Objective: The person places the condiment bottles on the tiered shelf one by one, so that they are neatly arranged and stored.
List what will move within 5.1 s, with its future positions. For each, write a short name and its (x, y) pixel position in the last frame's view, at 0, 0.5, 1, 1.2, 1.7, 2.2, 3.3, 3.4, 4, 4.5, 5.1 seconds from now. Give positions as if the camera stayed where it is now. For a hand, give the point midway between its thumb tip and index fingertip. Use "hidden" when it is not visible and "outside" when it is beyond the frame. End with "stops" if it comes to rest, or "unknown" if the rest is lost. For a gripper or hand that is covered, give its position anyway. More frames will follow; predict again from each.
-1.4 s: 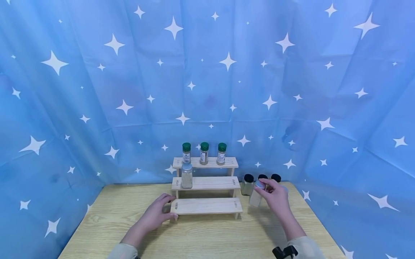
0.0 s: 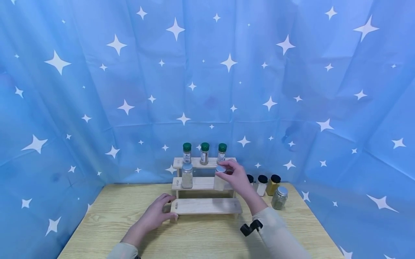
silver-lid jar of beige powder: (220, 178) (209, 176) (206, 176) stops
right hand: (222, 169) (212, 165) (208, 166) (207, 167) (207, 167) (214, 169) (276, 181) (279, 182) (286, 188) stops

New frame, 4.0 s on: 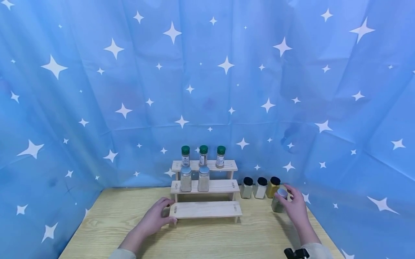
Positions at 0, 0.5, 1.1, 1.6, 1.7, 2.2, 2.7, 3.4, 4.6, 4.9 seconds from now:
silver-lid jar of green herbs: (279, 201) (279, 201) (279, 200) (270, 196) (268, 194) (256, 185) (240, 180) (226, 178) stops
right hand: (285, 190) (285, 193) (286, 192) (276, 187) (274, 186) (261, 179) (244, 173) (230, 171) (226, 172) (230, 173)

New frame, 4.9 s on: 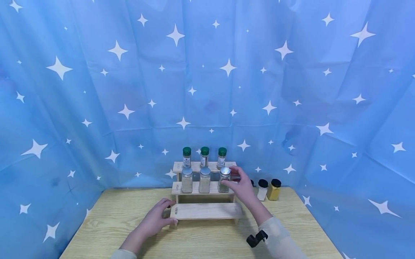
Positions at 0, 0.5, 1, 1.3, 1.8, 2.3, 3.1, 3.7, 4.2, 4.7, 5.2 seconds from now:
black-lid jar of gray-green spice: (251, 184) (251, 184) (251, 184) (249, 190) (248, 190) (248, 190) (253, 191) (249, 195) (239, 199) (223, 200) (207, 202)
right hand: (231, 174) (248, 177) (254, 181) (254, 181) (253, 181) (254, 182) (259, 183) (255, 187) (244, 190) (225, 193) (209, 194)

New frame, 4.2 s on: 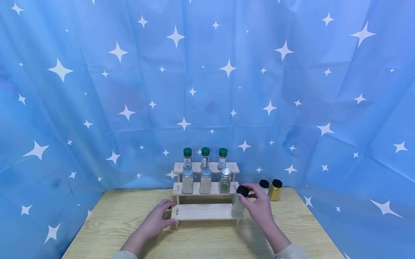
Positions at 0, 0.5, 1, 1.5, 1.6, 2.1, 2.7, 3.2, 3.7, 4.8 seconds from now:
black-lid jar of gray-green spice: (240, 199) (224, 201) (208, 203) (196, 202) (194, 201) (191, 203) (187, 204) stops
right hand: (244, 191) (226, 193) (210, 194) (197, 194) (196, 193) (192, 195) (189, 197) (191, 197) (211, 201) (265, 188)

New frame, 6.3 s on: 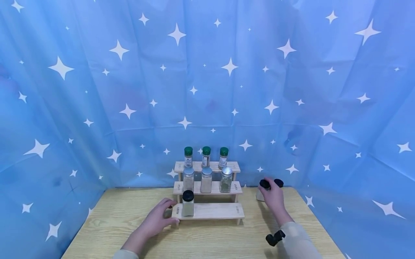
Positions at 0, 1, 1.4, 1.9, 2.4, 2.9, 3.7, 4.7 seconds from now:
black-lid jar of white powder: (262, 191) (258, 195) (255, 198) (241, 200) (229, 202) (217, 202) (208, 203) (207, 204)
right hand: (268, 182) (263, 187) (259, 189) (245, 192) (232, 194) (220, 194) (210, 195) (210, 196)

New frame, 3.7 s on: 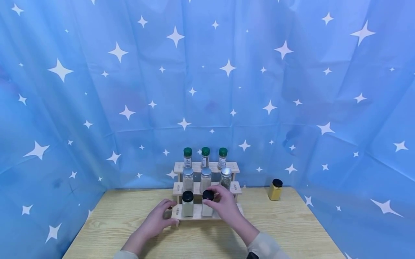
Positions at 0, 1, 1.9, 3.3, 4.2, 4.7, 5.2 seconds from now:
black-lid jar of yellow powder: (275, 190) (275, 190) (275, 190) (274, 189) (272, 190) (267, 193) (257, 199)
right hand: (210, 195) (209, 197) (270, 189) (283, 181) (280, 182) (274, 185) (263, 191)

